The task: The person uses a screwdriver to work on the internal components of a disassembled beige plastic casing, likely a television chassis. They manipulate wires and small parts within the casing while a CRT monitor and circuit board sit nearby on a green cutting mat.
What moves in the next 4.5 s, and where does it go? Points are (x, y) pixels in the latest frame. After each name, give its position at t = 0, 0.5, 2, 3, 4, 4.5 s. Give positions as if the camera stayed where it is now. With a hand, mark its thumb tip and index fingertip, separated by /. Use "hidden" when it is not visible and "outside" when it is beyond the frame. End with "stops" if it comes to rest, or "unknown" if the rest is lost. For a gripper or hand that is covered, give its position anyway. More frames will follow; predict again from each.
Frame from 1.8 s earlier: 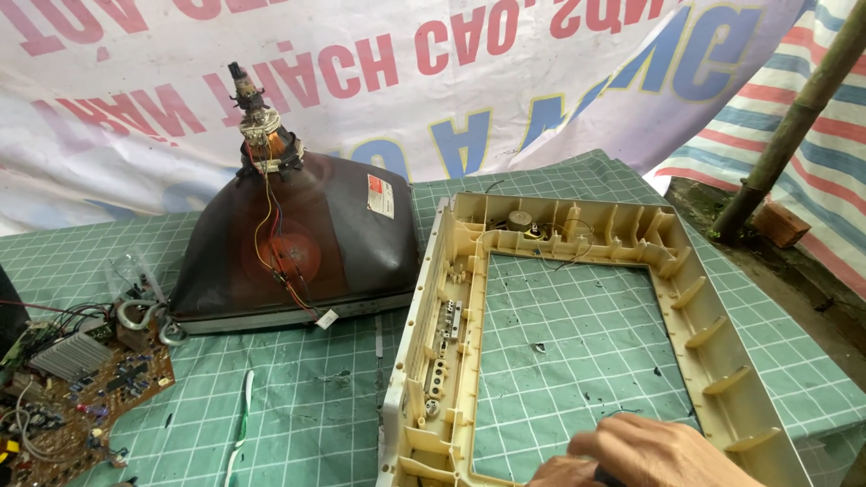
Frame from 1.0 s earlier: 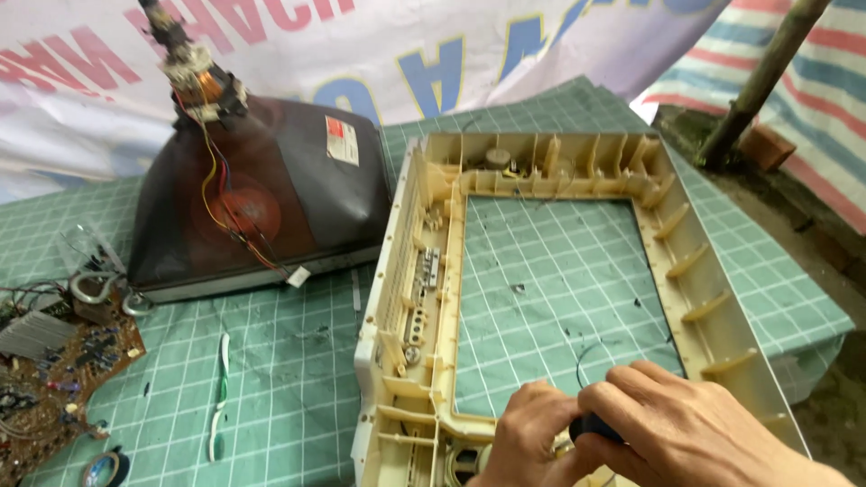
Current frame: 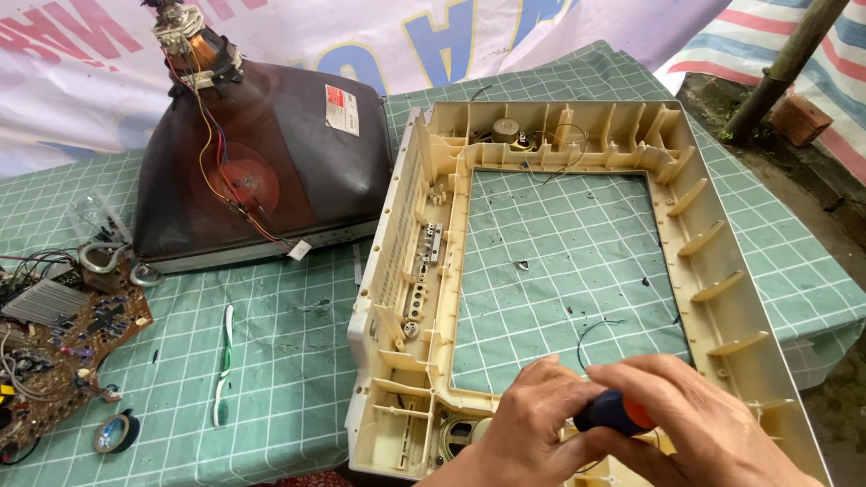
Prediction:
left hand: (613, 434)/(608, 403) (605, 426)/(590, 394) (618, 433)/(589, 403) (618, 443)/(601, 409) stops
right hand: (601, 434)/(596, 370) (590, 447)/(592, 376) (593, 437)/(589, 376) (600, 451)/(611, 382) (602, 446)/(639, 378) (589, 446)/(625, 381)

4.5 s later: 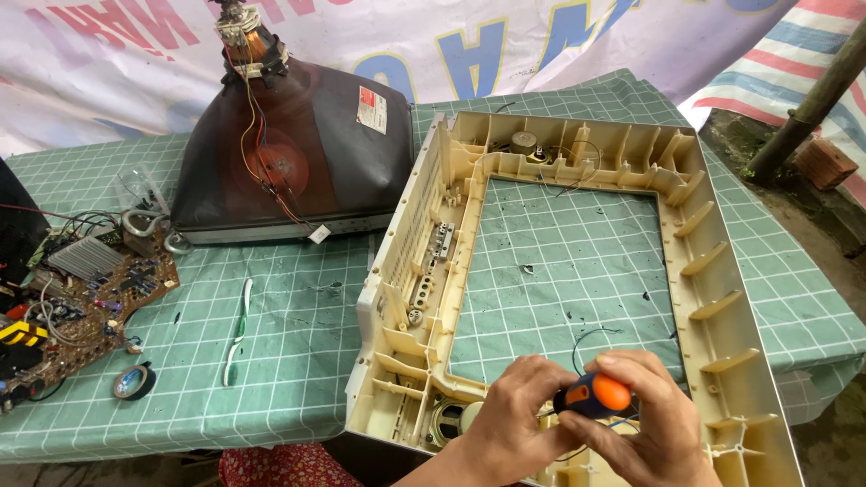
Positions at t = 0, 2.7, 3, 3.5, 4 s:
blue and orange screwdriver: (593, 396) (609, 413) (610, 407) (618, 406) (602, 400)
left hand: (589, 422)/(583, 390) (638, 450)/(622, 391) (605, 409)/(638, 382) (613, 415)/(636, 388) (586, 401)/(596, 362)

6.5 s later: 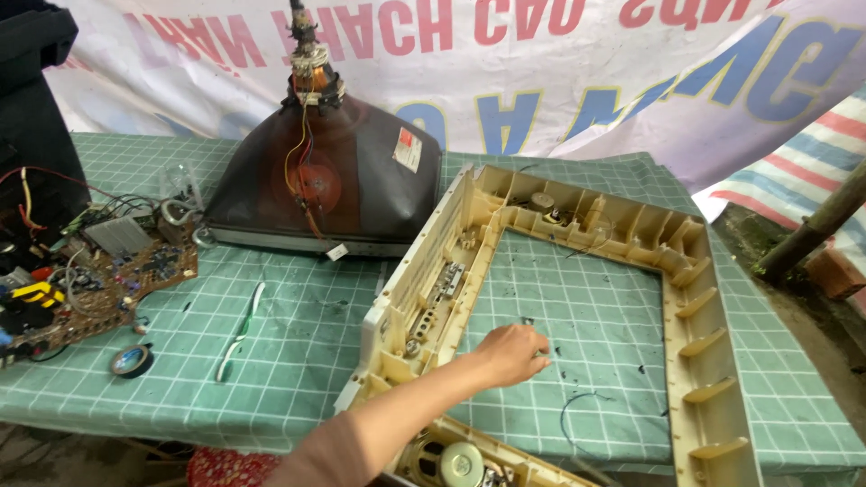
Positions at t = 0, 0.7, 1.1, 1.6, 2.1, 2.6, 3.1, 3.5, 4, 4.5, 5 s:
blue and orange screwdriver: hidden (533, 472) (531, 474) (521, 463) (495, 414) (455, 389) (448, 378) (448, 375) (436, 365) stops
left hand: (544, 360)/(544, 355) (415, 399)/(423, 388) (414, 400)/(423, 389) (416, 402)/(423, 390) (418, 405)/(427, 388) (443, 406)/(458, 366) (438, 389)/(449, 370) (441, 387)/(462, 361) (433, 362)/(447, 367) (436, 353)/(462, 354) (435, 363)/(456, 358)

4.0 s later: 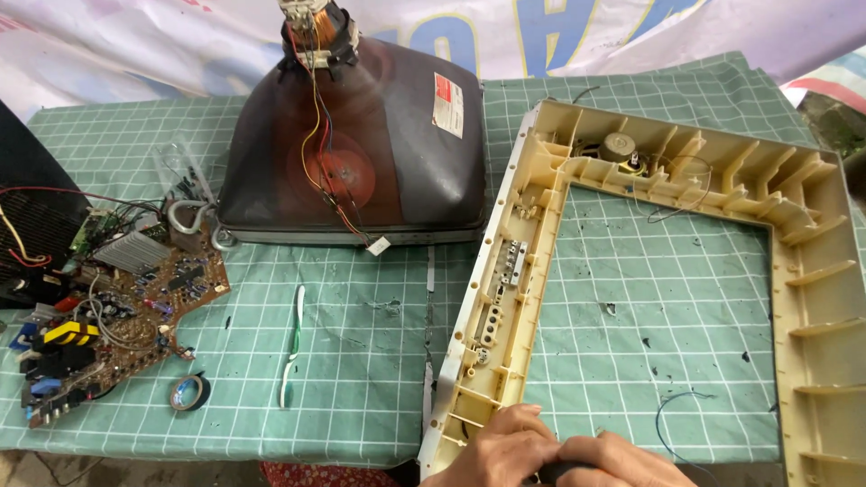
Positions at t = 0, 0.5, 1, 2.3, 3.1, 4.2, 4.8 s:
blue and orange screwdriver: (558, 472) (560, 480) (567, 483) (563, 484) (572, 483) (573, 476) (570, 467)
left hand: (550, 462)/(564, 458) outside/(590, 458) (562, 483)/(575, 448) outside/(580, 457) outside/(578, 455) (566, 484)/(566, 457) (561, 485)/(559, 465)
right hand: (558, 479)/outside (571, 475)/(571, 473) (552, 468)/(572, 457) outside/(564, 477) outside/(565, 452) outside/(557, 447) outside/(561, 441)

